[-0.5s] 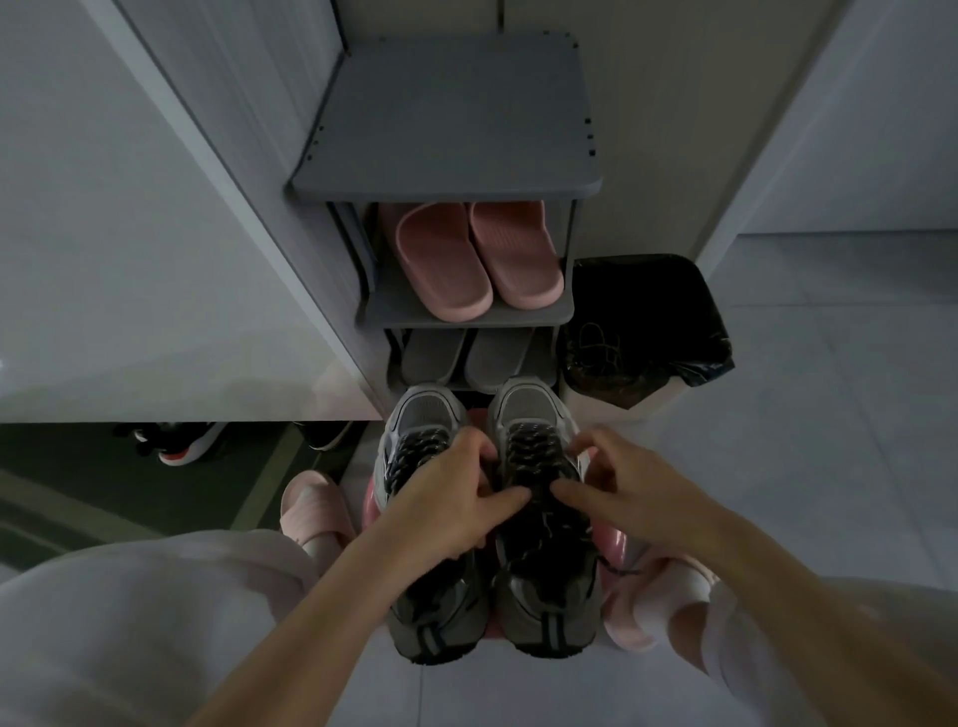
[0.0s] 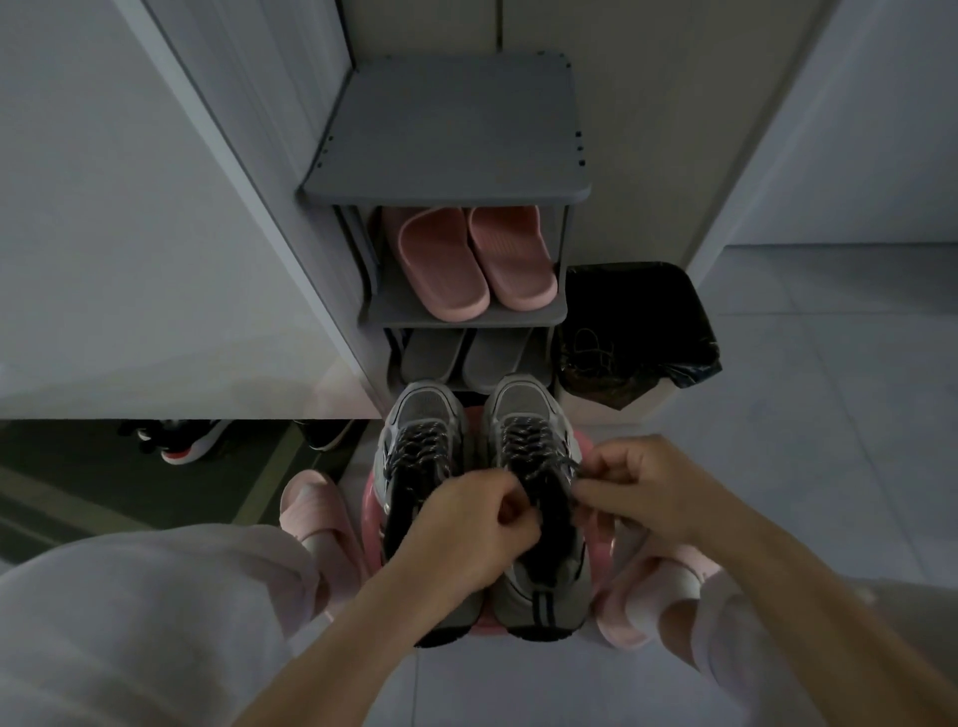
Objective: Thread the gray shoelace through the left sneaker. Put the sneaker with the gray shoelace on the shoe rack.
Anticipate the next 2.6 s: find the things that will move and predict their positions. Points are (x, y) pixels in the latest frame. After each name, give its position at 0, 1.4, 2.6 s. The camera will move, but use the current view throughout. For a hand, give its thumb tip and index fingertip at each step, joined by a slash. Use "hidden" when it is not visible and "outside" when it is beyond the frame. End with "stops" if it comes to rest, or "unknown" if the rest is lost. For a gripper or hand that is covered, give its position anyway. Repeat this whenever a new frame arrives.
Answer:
gray sneaker: (425, 510) (426, 508) (354, 129)
gray sneaker: (534, 507) (532, 504) (538, 115)
left hand: (540, 510)/(531, 511) (501, 529)/(476, 517) (382, 226)/(373, 190)
right hand: (567, 490)/(572, 500) (521, 527)/(525, 512) (517, 224)/(552, 177)

